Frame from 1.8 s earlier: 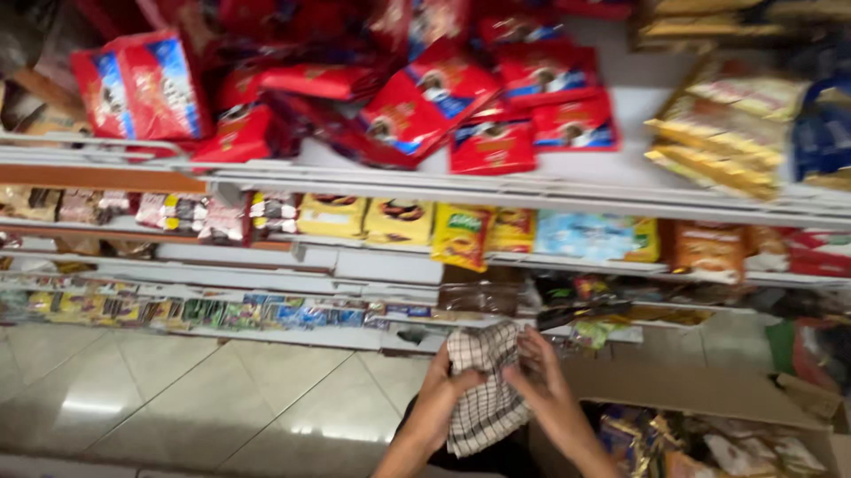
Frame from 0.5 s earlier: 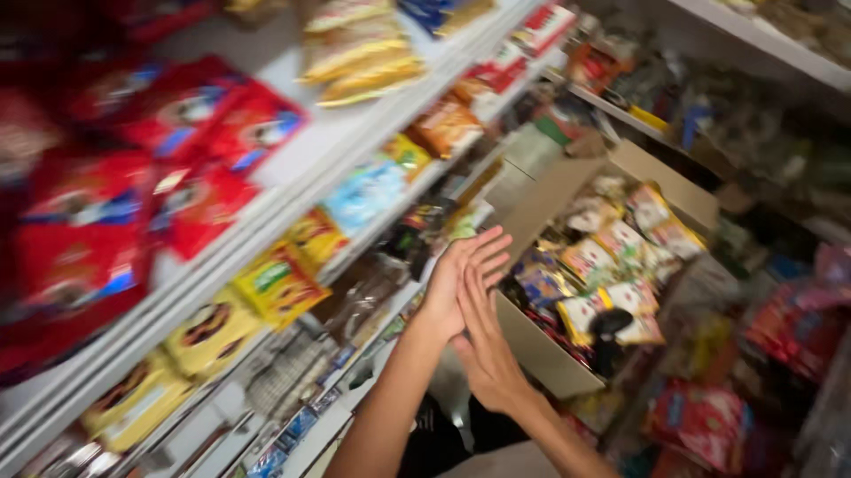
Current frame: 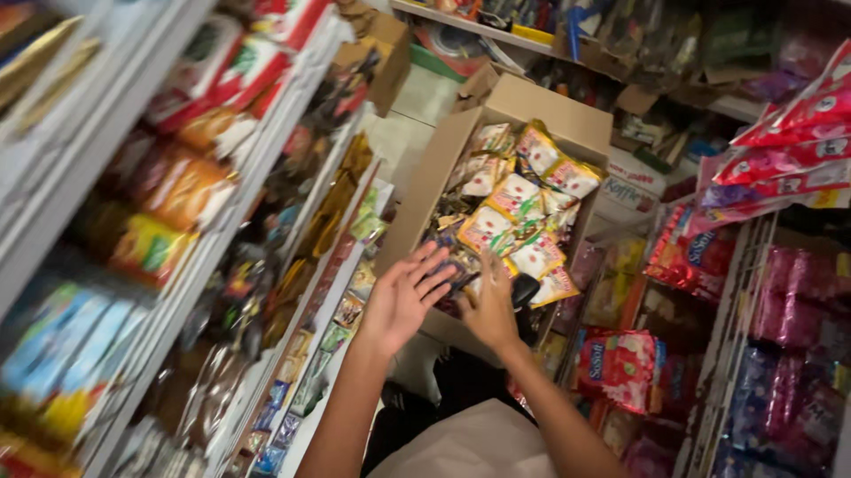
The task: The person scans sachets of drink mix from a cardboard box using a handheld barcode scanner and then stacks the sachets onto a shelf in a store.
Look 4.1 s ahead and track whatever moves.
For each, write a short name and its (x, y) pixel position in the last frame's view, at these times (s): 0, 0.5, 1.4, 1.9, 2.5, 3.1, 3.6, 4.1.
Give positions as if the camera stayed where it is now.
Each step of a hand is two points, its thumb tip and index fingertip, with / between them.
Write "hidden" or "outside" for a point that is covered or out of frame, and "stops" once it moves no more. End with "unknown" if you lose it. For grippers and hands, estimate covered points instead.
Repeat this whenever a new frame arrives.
black handheld barcode scanner: (524, 295) (522, 288) (535, 329) (556, 325) (576, 322) (571, 267) (553, 240) (568, 211)
white and gold Good Day sachet strip: (537, 268) (537, 268) (537, 268) (531, 258) (529, 256) (488, 217) (476, 213) (504, 216)
left hand: (410, 262)/(433, 247) (467, 267)/(473, 270) (515, 273)/(511, 234) (527, 257)/(533, 221) (539, 261)/(541, 212) (510, 206)/(506, 156) (493, 179)/(506, 173) (516, 228)/(532, 179)
right hand: (458, 292)/(481, 251) (508, 304)/(539, 289) (518, 339)/(521, 338) (538, 333)/(537, 335) (565, 335)/(569, 328) (555, 267)/(553, 265) (531, 239)/(533, 241) (559, 204)/(551, 214)

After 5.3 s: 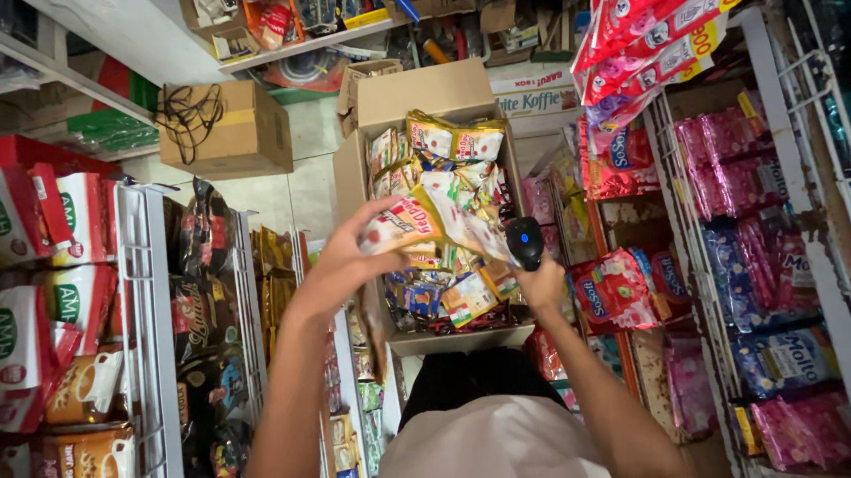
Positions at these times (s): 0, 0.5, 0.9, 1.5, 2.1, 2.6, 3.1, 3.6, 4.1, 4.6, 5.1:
black handheld barcode scanner: (524, 243) (517, 230) (548, 196) (531, 265) (544, 265) (561, 268) (558, 275) (527, 248) (515, 220) (518, 286) (504, 312)
white and gold Good Day sachet strip: (425, 220) (409, 209) (453, 221) (437, 185) (429, 193) (411, 202) (352, 246) stops
orange sachet strip with Italian flag design: (475, 293) (475, 293) (475, 293) (475, 293) (475, 293) (480, 294) (451, 275) (420, 245) (432, 237) (420, 232) (433, 243)
left hand: (406, 264)/(403, 200) (373, 257)/(361, 190) (419, 220)/(402, 186) (470, 162)/(477, 141) (464, 302)/(442, 292) (468, 305)/(444, 301) (439, 259)/(437, 260) (410, 219)/(420, 217) (455, 257)/(447, 233) (441, 241)/(437, 229) (446, 245)/(444, 235)
right hand: (509, 264)/(530, 249) (508, 250)/(521, 240) (535, 218)/(540, 221) (510, 272)/(515, 270) (526, 275)/(534, 274) (541, 279)/(549, 276) (533, 284)/(543, 281) (503, 269)/(506, 248) (478, 244)/(491, 233) (549, 308)/(530, 270) (529, 334)/(491, 298)

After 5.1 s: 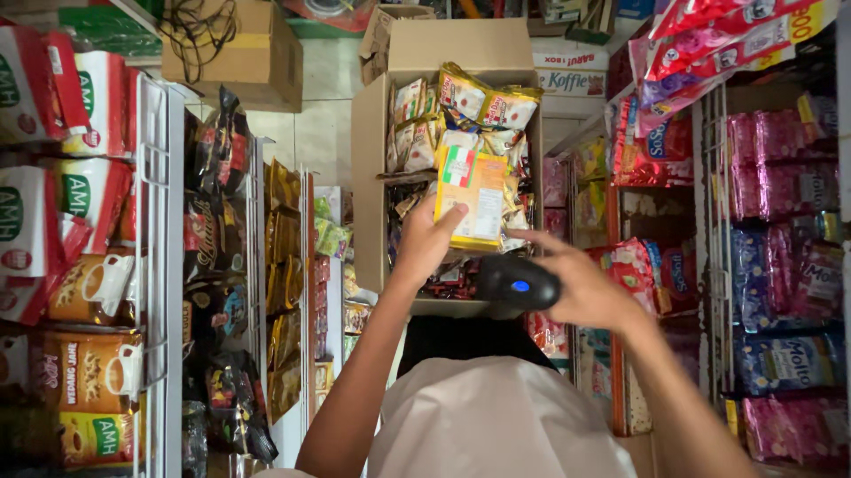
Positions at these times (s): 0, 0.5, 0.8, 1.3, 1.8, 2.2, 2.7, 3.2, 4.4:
black handheld barcode scanner: (517, 283) (537, 222) (543, 197) (543, 266) (490, 288) (479, 271) (472, 203) (521, 191) (548, 188)
orange sachet strip with Italian flag design: (471, 197) (460, 237) (479, 226) (454, 216) (448, 185) (416, 152) (438, 211) (368, 197) (463, 152)
left hand: (463, 208)/(462, 199) (456, 245)/(461, 208) (484, 245)/(484, 229) (460, 230)/(459, 218) (454, 191)/(454, 176) (413, 149)/(415, 135) (441, 218)/(436, 205) (345, 167)/(333, 155) (456, 157)/(459, 143)
right hand: (539, 307)/(507, 267) (522, 257)/(501, 229) (527, 232)/(519, 207) (586, 287)/(551, 239) (504, 316)/(478, 280) (493, 288)/(479, 259) (448, 218)/(464, 222) (494, 202)/(501, 195) (495, 217)/(512, 181)

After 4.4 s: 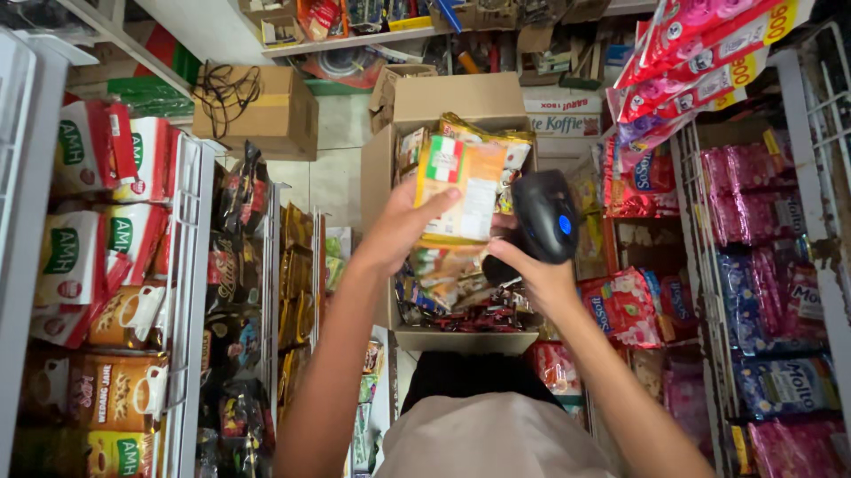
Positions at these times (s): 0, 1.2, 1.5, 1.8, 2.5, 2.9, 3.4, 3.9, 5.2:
black handheld barcode scanner: (541, 220) (529, 298) (528, 300) (503, 319) (548, 228) (539, 302) (516, 301) (533, 212) (513, 287)
orange sachet strip with Italian flag design: (460, 190) (452, 249) (450, 245) (458, 252) (472, 256) (458, 244) (454, 227) (456, 210) (468, 231)
left hand: (455, 194)/(458, 181) (455, 254)/(454, 238) (454, 251)/(452, 234) (454, 250)/(458, 239) (470, 273)/(467, 258) (459, 259)/(460, 238) (454, 232)/(454, 215) (449, 250)/(459, 223) (460, 239)/(470, 219)
right hand: (493, 248)/(509, 215) (568, 319)/(535, 280) (566, 324)/(536, 283) (520, 339)/(488, 297) (534, 263)/(525, 247) (576, 329)/(542, 287) (532, 330)/(503, 295) (513, 252)/(497, 224) (523, 323)/(502, 281)

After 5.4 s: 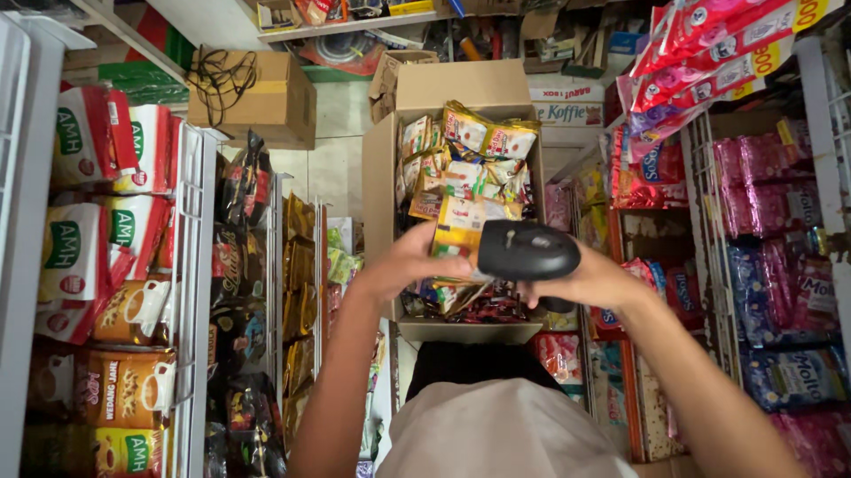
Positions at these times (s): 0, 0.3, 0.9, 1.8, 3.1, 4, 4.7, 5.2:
black handheld barcode scanner: (528, 252) (542, 215) (552, 283) (532, 229) (562, 157) (570, 163) (563, 227) (547, 272)
orange sachet strip with Italian flag design: (465, 239) (477, 248) (462, 225) (465, 244) (475, 229) (488, 197) (472, 208) (466, 216)
left hand: (464, 269)/(473, 236) (483, 270)/(483, 248) (469, 244)/(471, 228) (449, 239)/(461, 223) (463, 308)/(465, 289) (476, 208)/(457, 168) (474, 214)/(471, 193) (467, 217)/(467, 201)
right hand: (529, 292)/(515, 268) (533, 251)/(526, 236) (598, 316)/(559, 274) (518, 270)/(506, 255) (534, 180)/(527, 159) (547, 188)/(525, 159) (581, 262)/(572, 229) (575, 298)/(546, 260)

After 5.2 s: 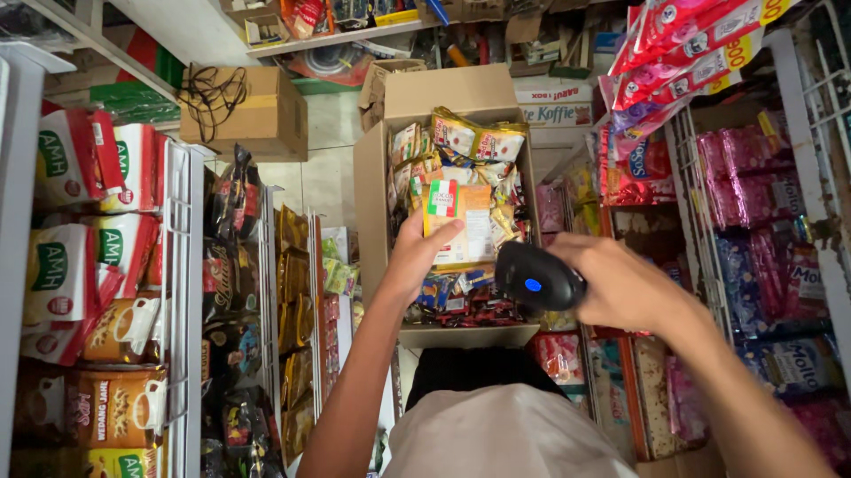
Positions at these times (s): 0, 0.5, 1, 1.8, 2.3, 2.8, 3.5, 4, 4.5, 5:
black handheld barcode scanner: (539, 276) (533, 234) (540, 280) (502, 274) (538, 213) (555, 288) (514, 270) (534, 307) (542, 310) (504, 291)
orange sachet strip with Italian flag design: (457, 223) (459, 244) (455, 232) (464, 224) (468, 239) (465, 259) (461, 296) (460, 277) (462, 274) (433, 274)
left hand: (458, 224)/(458, 207) (458, 274)/(460, 242) (461, 250)/(458, 232) (455, 249)/(457, 219) (464, 259)/(467, 247) (463, 271)/(464, 262) (461, 276)/(469, 266) (467, 285)/(469, 265) (470, 283)/(471, 265) (441, 281)/(435, 265)
right hand: (568, 301)/(537, 264) (515, 272)/(511, 258) (586, 305)/(549, 265) (517, 307)/(503, 284) (543, 254)/(540, 221) (590, 311)/(561, 284) (519, 306)/(506, 286) (561, 326)/(532, 298) (573, 332)/(542, 301) (520, 316)/(511, 289)

